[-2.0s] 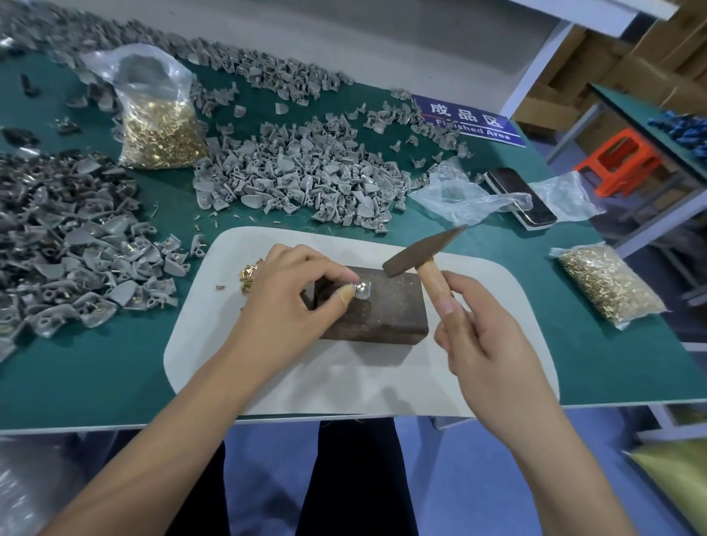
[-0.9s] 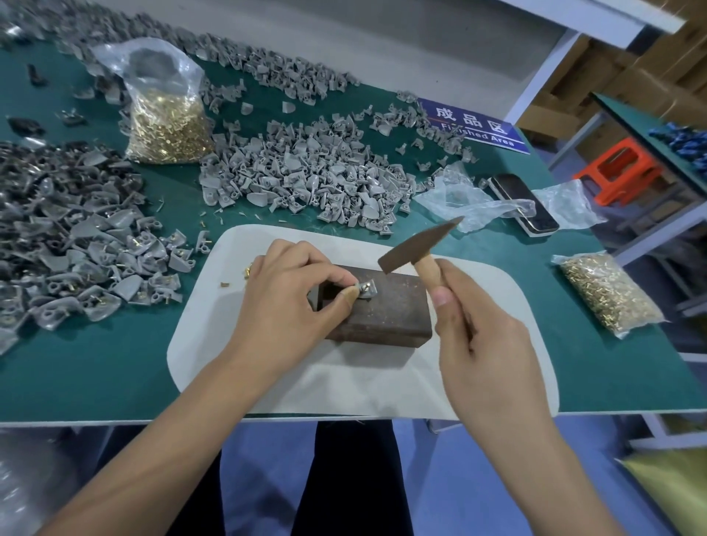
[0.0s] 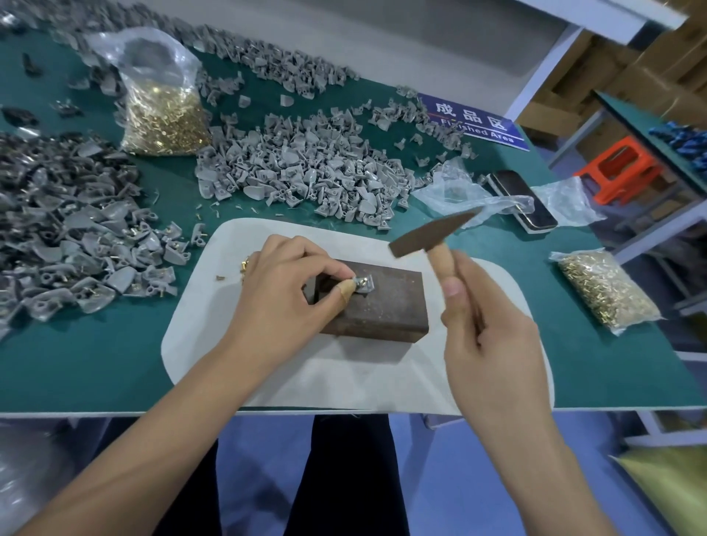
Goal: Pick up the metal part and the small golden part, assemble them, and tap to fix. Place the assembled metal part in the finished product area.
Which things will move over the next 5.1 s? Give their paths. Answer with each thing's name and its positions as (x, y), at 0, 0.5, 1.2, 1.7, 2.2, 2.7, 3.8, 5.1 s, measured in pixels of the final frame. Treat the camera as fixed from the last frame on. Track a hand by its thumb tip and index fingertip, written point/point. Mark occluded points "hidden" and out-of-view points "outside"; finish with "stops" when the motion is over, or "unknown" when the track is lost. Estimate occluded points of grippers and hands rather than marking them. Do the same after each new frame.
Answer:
hammer with wooden handle: (442, 261) (458, 270) (467, 344) stops
small gray metal part: (363, 284) (362, 284) (310, 270) (142, 239) hidden hidden hidden hidden
small gray metal part: hidden hidden hidden hidden hidden hidden (275, 197) (371, 291)
small golden rivet: hidden hidden hidden hidden hidden hidden (370, 248) (380, 287)
left hand: (353, 281)/(355, 277) (353, 282)/(352, 278) (298, 275)/(300, 265) (130, 247)/(118, 238) (225, 292)/(224, 270) (227, 266)/(225, 271) (276, 192)/(269, 194) (370, 303)/(361, 289)
right hand: (455, 284)/(439, 256) (469, 292)/(462, 263) (319, 272)/(315, 270) (156, 224)/(156, 230) (306, 237)/(303, 250) (315, 244)/(308, 252) (341, 228)/(340, 232) (392, 291)/(385, 288)

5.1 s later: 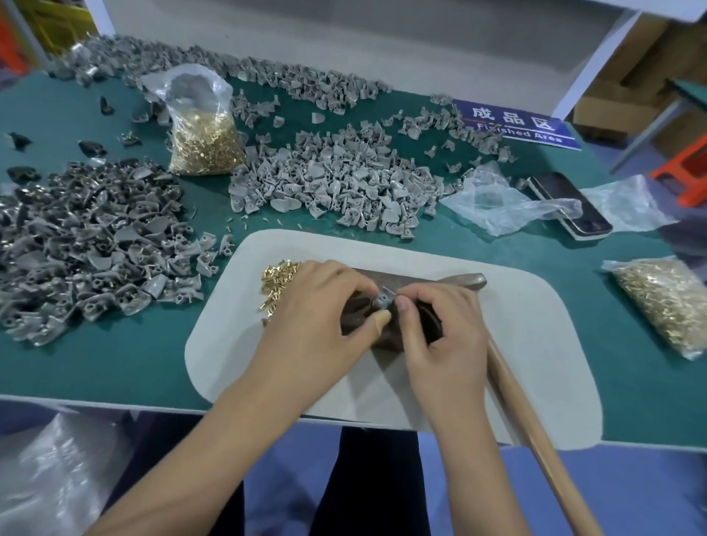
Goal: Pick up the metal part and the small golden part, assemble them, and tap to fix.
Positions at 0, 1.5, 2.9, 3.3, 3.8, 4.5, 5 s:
hammer with wooden handle: (513, 392) (513, 392) (466, 293) (445, 287) (458, 282) (429, 294) (469, 279)
left hand: (382, 312)/(373, 298) (373, 298)/(376, 293) (380, 292)/(379, 290) (382, 290)/(380, 286) (382, 287)/(379, 282) (373, 289)/(378, 288) (378, 290)/(377, 288)
right hand: (407, 300)/(400, 297) (391, 301)/(382, 302) (476, 316)/(460, 316) (463, 300)/(466, 333) (471, 298)/(456, 274) (452, 300)/(435, 293) (475, 295)/(467, 265)

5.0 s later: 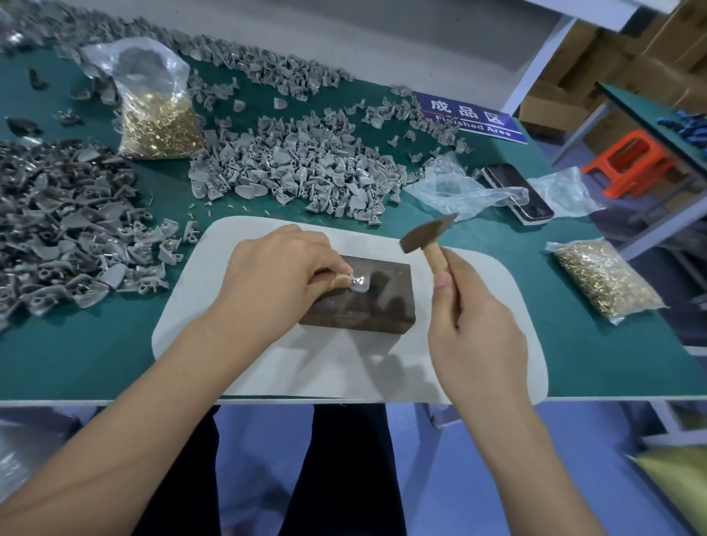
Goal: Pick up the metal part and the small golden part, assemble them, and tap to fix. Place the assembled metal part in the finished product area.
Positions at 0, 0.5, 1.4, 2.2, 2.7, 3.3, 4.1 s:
hammer with wooden handle: (435, 259) (431, 279) (453, 322) stops
small gray metal part: (359, 283) (362, 282) (182, 231) hidden hidden hidden hidden
left hand: (350, 273)/(349, 272) (353, 272)/(350, 270) (169, 244)/(165, 243) (205, 259)/(207, 258) (202, 252)/(193, 244) (196, 221)/(188, 208) (198, 192)/(207, 183)
right hand: (440, 274)/(432, 247) (443, 280)/(436, 272) (257, 238)/(253, 233) (235, 264)/(233, 258) (245, 248)/(256, 252) (248, 247)/(256, 250) (265, 246)/(267, 243)

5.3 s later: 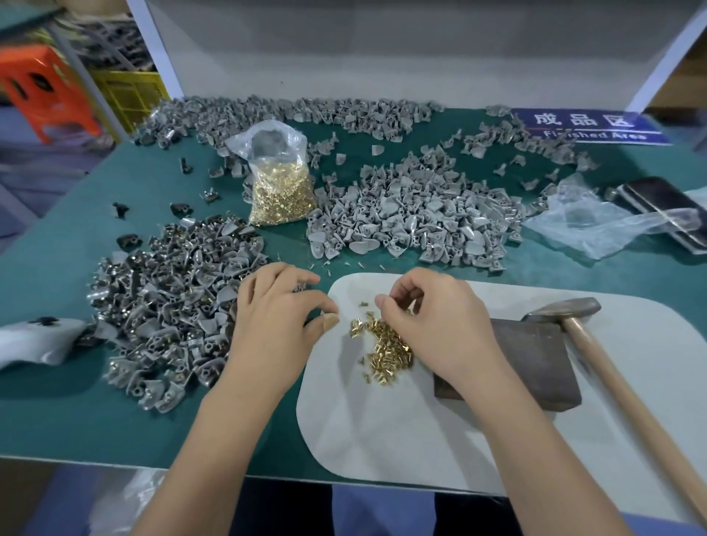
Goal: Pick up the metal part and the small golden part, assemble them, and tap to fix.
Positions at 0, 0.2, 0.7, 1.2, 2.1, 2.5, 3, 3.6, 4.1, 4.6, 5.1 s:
small gray metal part: hidden hidden hidden hidden hidden hidden hidden (382, 269) (406, 298) (474, 309) (508, 310)
handful of gray metal parts: hidden hidden (355, 210) (356, 207) (402, 252) (408, 269) (390, 265) stops
left hand: (334, 321)/(334, 312) (369, 325)/(369, 317) (375, 242)/(370, 220) (400, 199)/(363, 178) (420, 246)/(419, 223) (420, 295)/(422, 250) (386, 293)/(384, 271) (382, 273)/(384, 264) (405, 299)/(437, 295) (480, 326)/(508, 309) (527, 318)/(534, 289)
right hand: (377, 296)/(397, 309) (415, 268)/(422, 281) (407, 274)/(411, 284) (403, 270)/(408, 280) (456, 246)/(454, 251) (471, 245)/(464, 248) (436, 253)/(431, 258) (444, 250)/(437, 251) (477, 279)/(472, 262) (547, 331)/(554, 322) (553, 334)/(553, 317)

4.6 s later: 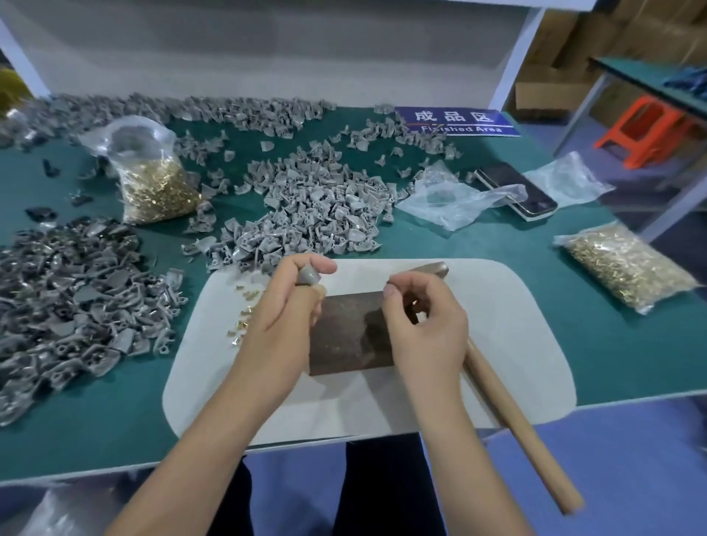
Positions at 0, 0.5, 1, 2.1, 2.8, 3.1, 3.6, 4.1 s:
small gray metal part: (308, 275) (344, 274) (338, 295) (342, 315) (350, 328) (339, 328) (329, 327) (334, 326)
small golden rivet: hidden (389, 286) (380, 290) hidden (374, 305) (341, 324) hidden hidden
left hand: (316, 290)/(336, 272) (356, 279)/(366, 255) (354, 293)/(346, 293) (357, 317)/(358, 308) (340, 319)/(354, 312) (332, 325)/(333, 317) (322, 331)/(328, 325) (322, 330)/(325, 322)
right hand: (390, 292)/(391, 283) (393, 293)/(390, 279) (387, 296)/(381, 282) (396, 300)/(394, 306) (383, 305)/(379, 307) (351, 319)/(349, 325) (333, 325)/(332, 331) (343, 320)/(340, 328)

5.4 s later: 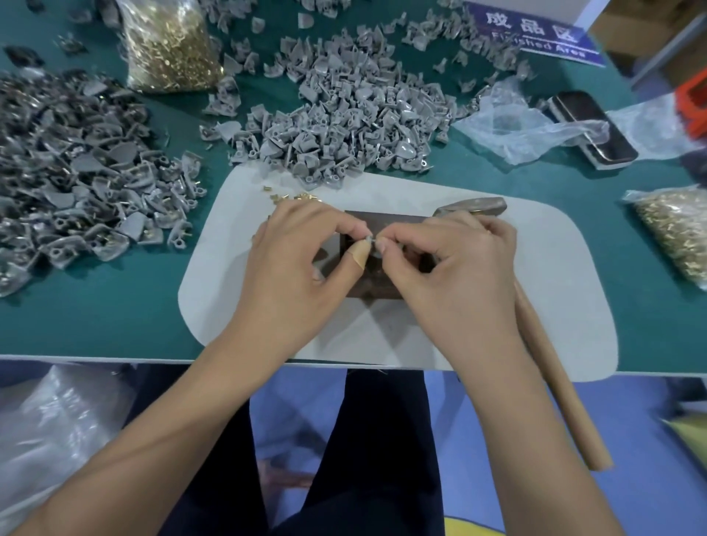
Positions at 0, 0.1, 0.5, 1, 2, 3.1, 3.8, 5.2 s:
hammer with wooden handle: (535, 332) (535, 332) (535, 332) (499, 266) (492, 272) (459, 220) (478, 208) (451, 213)
small gray metal part: (372, 244) (372, 245) (372, 244) (385, 251) (386, 250) (392, 239) (393, 240) (383, 240)
small golden rivet: (374, 240) (373, 241) (373, 240) (385, 248) (386, 248) hidden (394, 239) (385, 239)
left hand: (364, 244)/(363, 241) (363, 244)/(362, 241) (365, 245)/(366, 238) (369, 246)/(368, 239) (368, 250)/(372, 228) (382, 245)/(384, 234) (379, 243)/(378, 234) (371, 239)/(368, 230)
right hand: (383, 236)/(379, 250) (382, 236)/(378, 249) (381, 238)/(377, 250) (494, 275)/(512, 258) (486, 315)/(459, 277) (462, 231)/(446, 230) (476, 223)/(455, 228) (458, 224)/(443, 225)

